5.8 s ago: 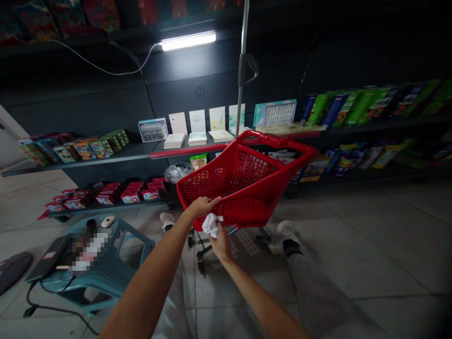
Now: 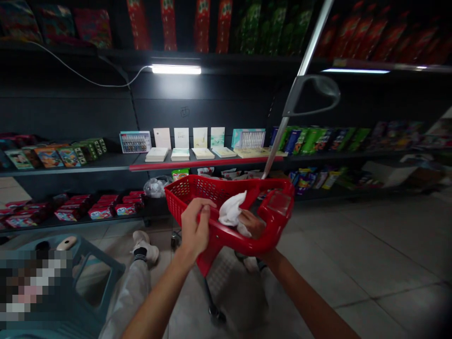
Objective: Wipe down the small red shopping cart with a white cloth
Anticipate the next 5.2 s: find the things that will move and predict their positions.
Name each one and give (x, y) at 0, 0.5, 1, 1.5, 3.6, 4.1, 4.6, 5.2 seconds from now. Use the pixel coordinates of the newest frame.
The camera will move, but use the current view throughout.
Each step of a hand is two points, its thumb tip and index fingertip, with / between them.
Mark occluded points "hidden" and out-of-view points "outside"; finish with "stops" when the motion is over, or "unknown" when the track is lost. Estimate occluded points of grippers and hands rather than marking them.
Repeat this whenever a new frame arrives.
small red shopping cart: (222, 212) (222, 208) (221, 208) (218, 208) (204, 225) (208, 227) (203, 214) (203, 214)
white cloth: (233, 211) (236, 219) (240, 230) (246, 248) (279, 181) (250, 202) (225, 222) (207, 221)
left hand: (207, 206)/(216, 207) (248, 227)/(242, 232) (228, 230)/(225, 246) (204, 234)/(203, 252) (134, 223)/(144, 225) (150, 226)/(156, 221) (211, 251)/(217, 241) (162, 228)/(167, 221)

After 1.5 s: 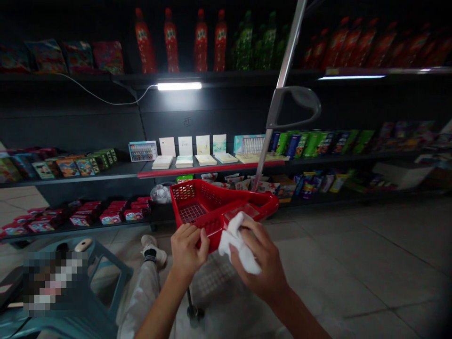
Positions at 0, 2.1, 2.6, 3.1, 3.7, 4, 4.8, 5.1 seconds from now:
small red shopping cart: (215, 209) (205, 225) (206, 225) (202, 214) (203, 215) (204, 214) (203, 211) (203, 208)
white cloth: (237, 242) (266, 184) (243, 204) (222, 221) (208, 223) (226, 215) (241, 204) (216, 208)
left hand: (203, 231)/(202, 247) (144, 222)/(152, 224) (157, 224)/(163, 220) (209, 246)/(214, 237) (168, 227)/(172, 221) (159, 218)/(162, 214) (184, 210)/(174, 213) (184, 208)/(171, 208)
right hand: (232, 247)/(230, 240) (279, 164)/(268, 178) unknown

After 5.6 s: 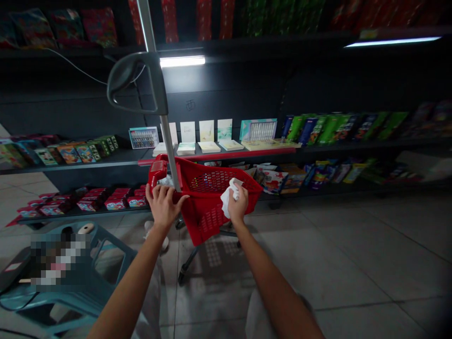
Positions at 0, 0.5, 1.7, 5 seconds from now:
small red shopping cart: (205, 195) (206, 195) (202, 191) (195, 195)
white cloth: (230, 195) (205, 193) (183, 229) (232, 203)
left hand: (187, 196)/(177, 191) (186, 195)/(177, 186) (178, 190)/(168, 181) (165, 192)/(158, 183)
right hand: (232, 190)/(232, 183) (207, 208)/(201, 191) (186, 228)/(181, 226) (235, 201)/(237, 200)

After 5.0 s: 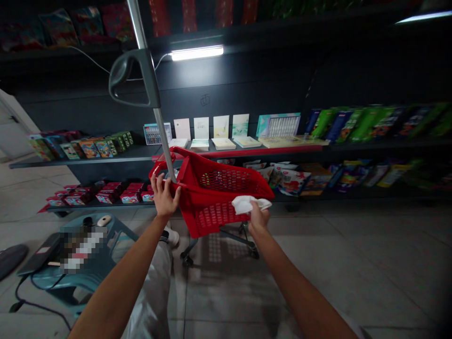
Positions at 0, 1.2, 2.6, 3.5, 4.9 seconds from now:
small red shopping cart: (210, 193) (220, 199) (217, 200) (219, 203) (218, 197)
white cloth: (249, 203) (271, 214) (250, 239) (256, 247) (252, 233)
left hand: (179, 188)/(173, 179) (179, 190)/(172, 178) (222, 213)/(196, 207) (221, 214)/(196, 206) (203, 198)/(195, 193)
right hand: (252, 201)/(253, 200) (283, 214)/(280, 209) (253, 237)/(252, 235) (258, 243)/(254, 241) (260, 233)/(249, 225)

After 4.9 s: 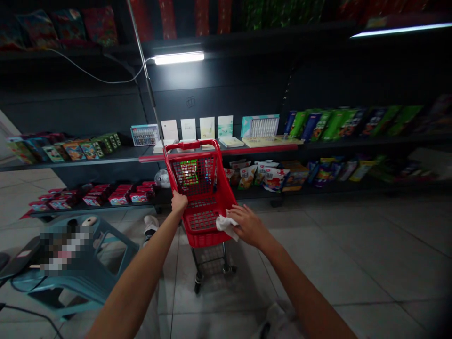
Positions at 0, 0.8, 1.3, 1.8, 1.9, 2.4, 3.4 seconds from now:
white cloth: (227, 225) (215, 245) (195, 245) (226, 221) (244, 212) (213, 220) (211, 206)
left hand: (185, 196)/(179, 191) (182, 196)/(178, 193) (184, 197)/(179, 194) (183, 195)/(177, 193) (183, 195)/(178, 193) (181, 197)/(177, 193) (175, 202)/(171, 194)
right hand: (234, 225)/(225, 218) (215, 240)/(218, 237) (192, 245)/(194, 239) (224, 219)/(219, 223) (240, 215)/(242, 215) (219, 234)/(215, 221) (222, 212)/(216, 197)

